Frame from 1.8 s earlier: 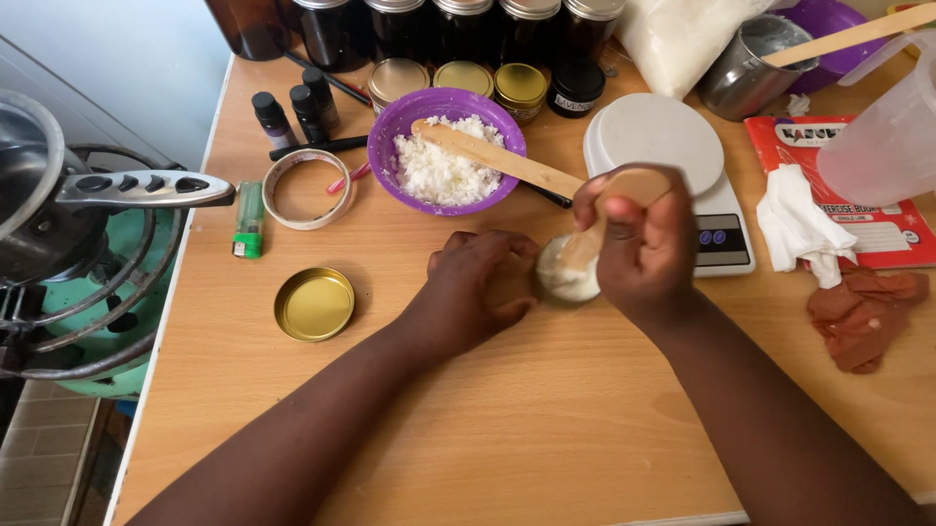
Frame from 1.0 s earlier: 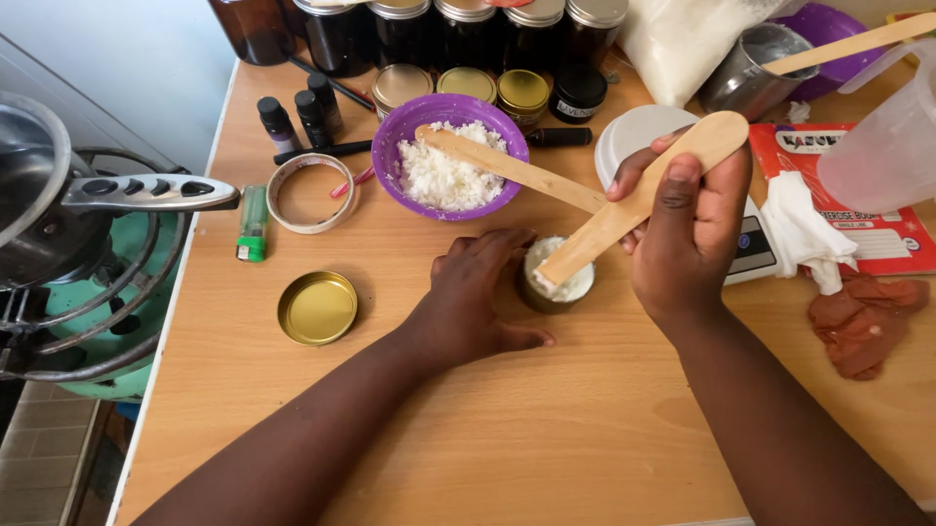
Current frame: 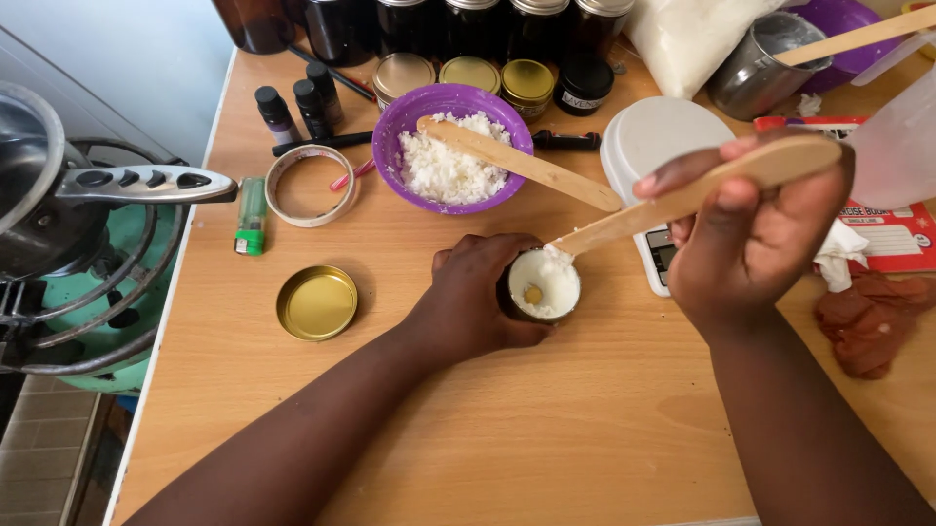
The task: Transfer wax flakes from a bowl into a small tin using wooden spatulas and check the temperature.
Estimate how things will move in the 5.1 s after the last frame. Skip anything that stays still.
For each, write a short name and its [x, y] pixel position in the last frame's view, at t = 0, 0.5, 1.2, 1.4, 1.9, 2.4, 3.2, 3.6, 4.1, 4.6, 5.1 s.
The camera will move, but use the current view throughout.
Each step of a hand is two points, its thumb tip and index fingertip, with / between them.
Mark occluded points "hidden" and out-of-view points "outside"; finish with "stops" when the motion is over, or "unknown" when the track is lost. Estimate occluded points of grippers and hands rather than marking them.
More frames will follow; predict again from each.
wooden spatula: [690, 196] [673, 202] [582, 178] stops
black digital probe thermometer: [565, 140] [565, 140] [565, 140] [565, 140] [565, 140] [565, 140] [574, 130] [793, 109] [706, 136] [703, 147] [703, 147]
right hand: [732, 184]/[743, 155] [700, 184]/[737, 169] [785, 123]/[677, 90] [702, 136]/[698, 102] [642, 149]/[678, 129] [638, 154]/[649, 129] [635, 140]/[625, 114] [859, 112]/[873, 97] [733, 152]/[748, 135] [776, 127]/[774, 124] [765, 131]/[767, 126]

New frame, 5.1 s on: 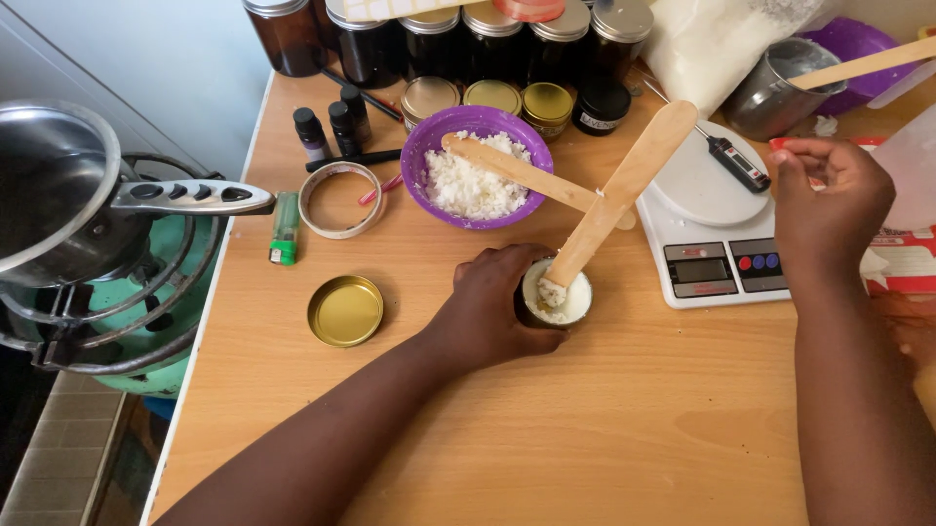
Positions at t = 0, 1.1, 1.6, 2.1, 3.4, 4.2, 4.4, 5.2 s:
rust-brown cloth: [907, 333] [907, 333] hidden hidden [667, 161] [785, 246] [833, 235] [823, 185]
small crumpled white tissue: [854, 294] [854, 294] [786, 263] [724, 233] stops
left hand: [561, 343]/[555, 259] [560, 334]/[547, 248] [564, 328]/[543, 244] [556, 330]/[545, 249] [557, 335]/[547, 248] [559, 331]/[547, 253] stops
right hand: [782, 152]/[784, 147] [834, 236]/[857, 288] unknown

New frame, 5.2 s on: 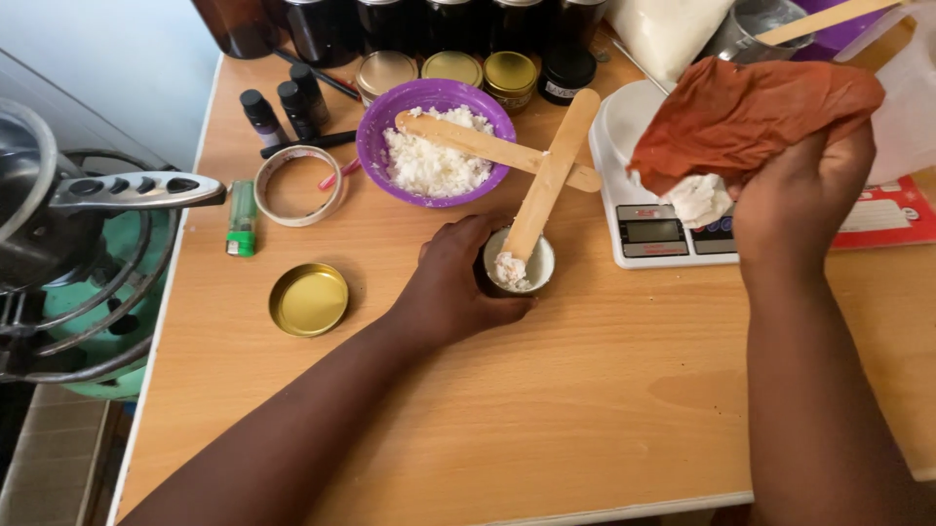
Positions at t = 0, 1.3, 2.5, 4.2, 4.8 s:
rust-brown cloth: [749, 120] [767, 93] [761, 127] [913, 276] [850, 282]
small crumpled white tissue: [698, 199] [698, 199] [698, 199] [698, 199] [678, 195]
right hand: [815, 110]/[794, 116] [803, 144]/[853, 55] [806, 84]/[772, 108] [882, 298]/[900, 261] [676, 198]/[705, 183]

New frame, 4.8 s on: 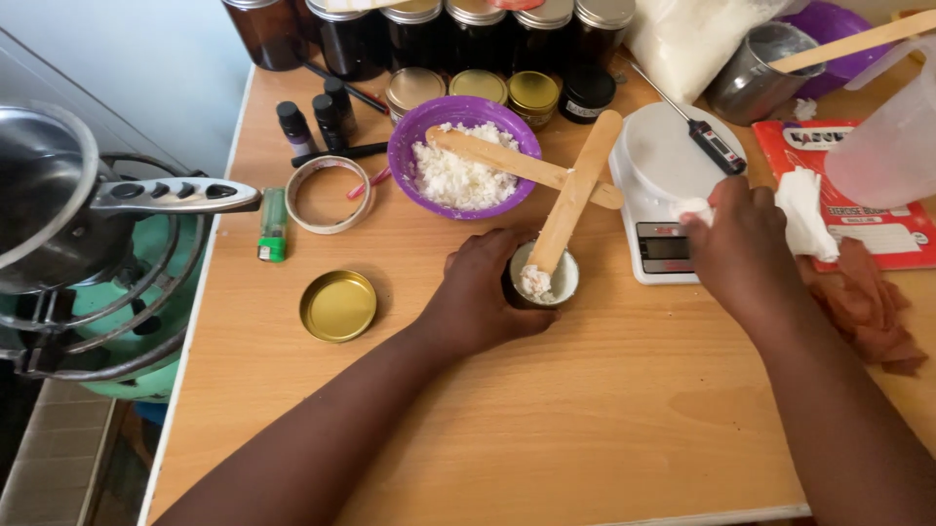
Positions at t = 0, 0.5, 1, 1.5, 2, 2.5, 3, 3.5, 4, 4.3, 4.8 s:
small crumpled white tissue: [695, 213] [706, 157] [697, 185] [707, 184] [712, 221] [704, 187] [705, 196] [706, 203] [729, 166] [710, 169] [737, 173]
right hand: [692, 215]/[720, 201] [711, 148]/[695, 163] [696, 189]/[683, 194] [714, 197]/[715, 159] [712, 215]/[721, 210] [704, 213]/[723, 163] [693, 165]/[738, 182] [719, 151]/[727, 131] [711, 192]/[746, 141] [715, 141]/[717, 156] [761, 134]/[730, 160]

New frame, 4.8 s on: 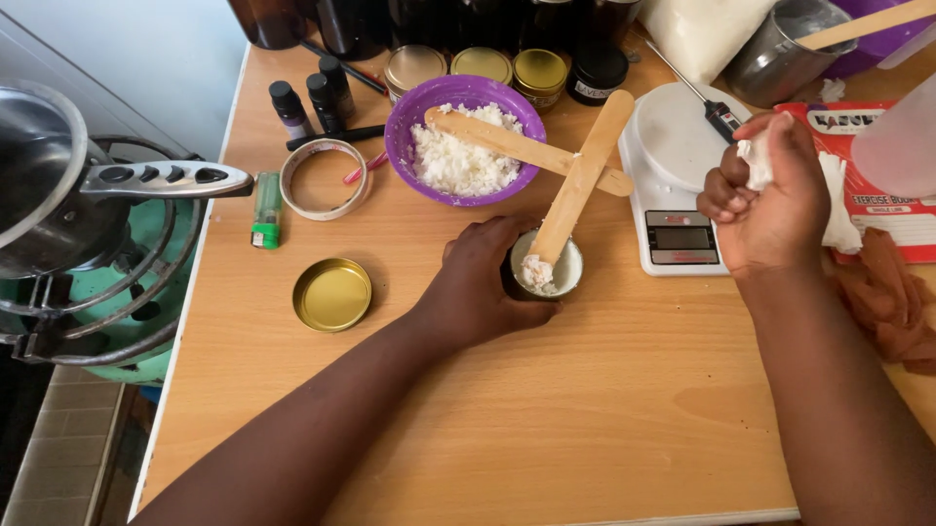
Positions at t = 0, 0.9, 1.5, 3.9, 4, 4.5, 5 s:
small crumpled white tissue: [756, 159] [823, 99] [790, 120] hidden hidden hidden hidden
right hand: [784, 117]/[748, 145] [812, 86]/[823, 85] [789, 106]/[802, 104] outside [856, 196]/[863, 173] [634, 119]/[632, 117] [645, 130]/[654, 129]

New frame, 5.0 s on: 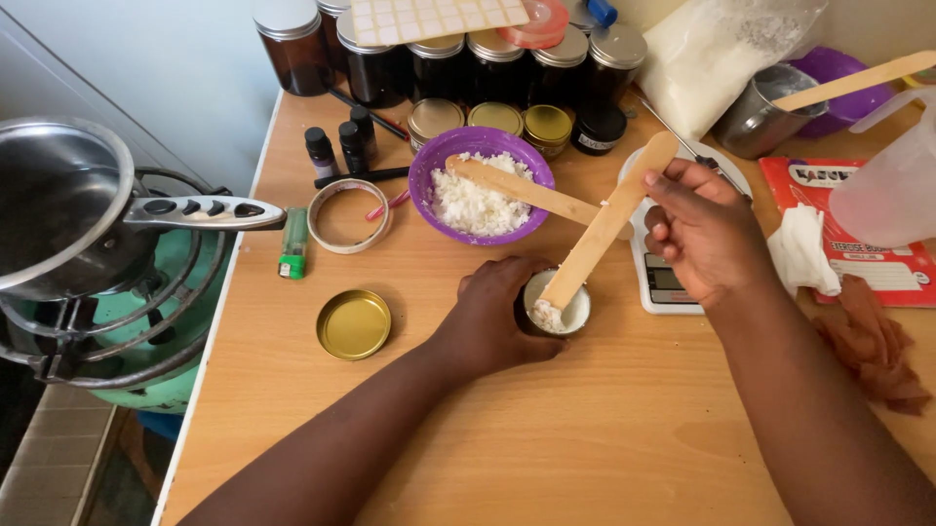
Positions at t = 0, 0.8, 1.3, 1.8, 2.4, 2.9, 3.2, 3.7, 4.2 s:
wooden spatula: [607, 226] [637, 226] [638, 223] [646, 222] [653, 245] [691, 246] [700, 247] [702, 247] [690, 254]
left hand: [561, 352]/[554, 270] [626, 330]/[581, 181] [620, 333]/[610, 204] [560, 331]/[546, 237] [512, 318]/[527, 240] [512, 318]/[527, 244] [514, 319]/[533, 245] [556, 344]/[539, 259] [564, 354]/[552, 276]
right hand: [646, 178]/[654, 177] [669, 203]/[662, 203] [668, 202]/[666, 200] [683, 202]/[664, 196] [682, 236]/[685, 224] [733, 212]/[733, 227] [741, 222]/[748, 229] [733, 221]/[748, 230] [724, 242]/[746, 219]

